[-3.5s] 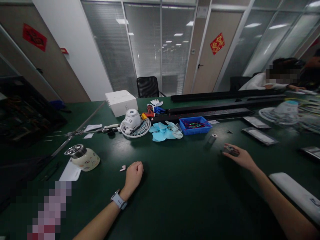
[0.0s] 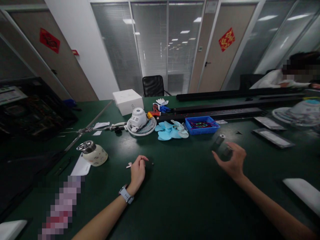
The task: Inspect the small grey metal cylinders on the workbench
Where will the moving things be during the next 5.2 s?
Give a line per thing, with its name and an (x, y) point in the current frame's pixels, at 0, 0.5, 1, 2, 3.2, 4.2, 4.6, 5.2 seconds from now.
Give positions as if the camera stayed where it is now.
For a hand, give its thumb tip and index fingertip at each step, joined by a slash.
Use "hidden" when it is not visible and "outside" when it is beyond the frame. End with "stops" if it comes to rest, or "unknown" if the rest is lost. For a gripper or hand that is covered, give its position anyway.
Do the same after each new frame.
small grey metal cylinder: (219, 140) (219, 140) (219, 140) (219, 140) (220, 137) (170, 166) (169, 165) (221, 140)
left hand: (142, 160)/(147, 160) (143, 160)/(146, 164) (144, 161)/(147, 165) (144, 161)/(147, 164) (145, 160)/(148, 165) (167, 163)/(168, 161) (153, 168)/(154, 164) (143, 164)/(148, 169)
right hand: (214, 151)/(225, 140) (151, 167)/(150, 163) (222, 147)/(221, 144) (235, 147)/(235, 144) (215, 141)/(220, 137) (167, 172)/(168, 165) (167, 172)/(167, 165) (218, 141)/(223, 139)

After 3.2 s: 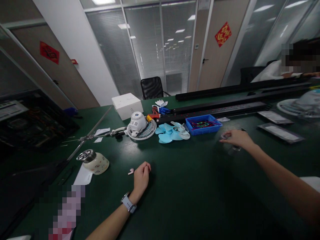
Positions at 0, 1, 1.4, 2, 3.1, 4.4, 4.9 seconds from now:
small grey metal cylinder: (235, 149) (235, 149) (235, 149) (235, 149) (235, 149) (234, 150) (173, 170)
small grey metal cylinder: (224, 137) (172, 171) (171, 171) (225, 140) (228, 140) stops
tiny dark metal insert: hidden hidden (157, 172) (153, 173) (197, 141) hidden hidden
left hand: (147, 166)/(150, 171) (169, 169)/(170, 166) (155, 174)/(156, 170) (144, 171)/(150, 175) (147, 172)/(147, 181) (147, 172)/(148, 181) (168, 173)/(170, 168)
right hand: (218, 142)/(223, 137) (170, 178)/(170, 170) (169, 178)/(169, 170) (222, 141)/(227, 139) (200, 144)/(196, 141) (227, 155)/(229, 145) (173, 177)/(171, 163)

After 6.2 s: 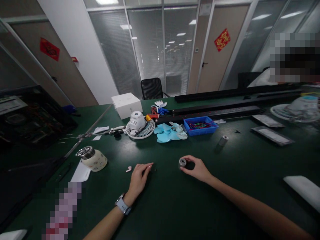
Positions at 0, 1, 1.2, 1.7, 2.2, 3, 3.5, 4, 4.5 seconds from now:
small grey metal cylinder: (182, 163) (233, 152) stops
small grey metal cylinder: (223, 141) (223, 141) (223, 141) (223, 141) (223, 141) (223, 139) (205, 145) (164, 169) (163, 168)
left hand: (150, 167)/(153, 163) (143, 173)/(146, 177) (144, 173)/(146, 177) (144, 172)/(146, 177) (144, 173)/(146, 177) (144, 173)/(147, 177) (145, 171)/(148, 176) (161, 171)/(164, 166) (155, 168)/(157, 164)
right hand: (183, 168)/(181, 160) (156, 175)/(154, 170) (159, 170)/(157, 169) (236, 147)/(233, 144) (239, 149)/(239, 146) (223, 137)/(222, 132) (200, 148)/(198, 141) (163, 174)/(159, 162) (161, 175)/(161, 162)

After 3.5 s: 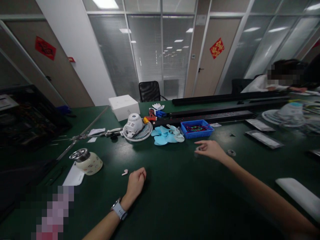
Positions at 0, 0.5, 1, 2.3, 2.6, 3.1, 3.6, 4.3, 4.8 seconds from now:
small grey metal cylinder: (231, 153) (231, 153) (231, 153) (231, 153) (231, 153) (231, 153) (231, 153) (231, 153) (224, 154)
small grey metal cylinder: (202, 148) (161, 172) (160, 171) (223, 144) stops
left hand: (142, 175)/(144, 179) (159, 174)/(162, 169) (152, 171)/(154, 167) (138, 169)/(141, 168) (139, 170)/(142, 170) (139, 170)/(143, 172) stops
right hand: (197, 151)/(194, 144) (160, 177)/(157, 165) (158, 179)/(158, 165) (162, 172)/(157, 167) (152, 172)/(147, 174) (219, 135)/(218, 133) (225, 138)/(226, 134) (232, 136)/(228, 130) (218, 158)/(219, 150)

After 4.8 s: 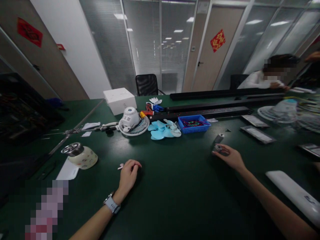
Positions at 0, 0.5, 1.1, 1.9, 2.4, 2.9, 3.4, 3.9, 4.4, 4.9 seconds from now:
small grey metal cylinder: (219, 149) (158, 168) (158, 169) (230, 154) stops
left hand: (137, 164)/(141, 168) (157, 168)/(158, 162) (145, 168)/(146, 165) (132, 164)/(137, 167) (132, 163)/(137, 165) (134, 163)/(138, 165) stops
right hand: (213, 153)/(215, 145) (155, 179)/(156, 159) (156, 179)/(156, 162) (222, 155)/(237, 143) (142, 172)/(142, 167) (228, 148)/(223, 143) (232, 151)/(227, 147) (235, 152)/(228, 148) (230, 153)/(230, 145) (220, 139)/(218, 134)

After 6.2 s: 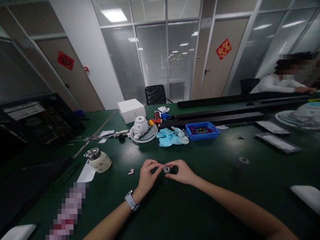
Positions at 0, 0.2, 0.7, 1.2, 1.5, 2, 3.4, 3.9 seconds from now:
small grey metal cylinder: (167, 170) (166, 170) (167, 170) (166, 170) (201, 153) (232, 146) stops
left hand: (162, 167)/(163, 166) (160, 171)/(161, 166) (162, 167)/(163, 164) (156, 173)/(156, 167) (154, 170)/(153, 173) (153, 169)/(151, 174) (149, 167)/(148, 176) (148, 167)/(147, 176)
right hand: (167, 177)/(164, 167) (167, 176)/(163, 167) (166, 177)/(164, 167) (165, 177)/(162, 167) (199, 156)/(198, 152) (207, 146)/(206, 139) (235, 142)/(236, 141) (235, 142)/(236, 141)

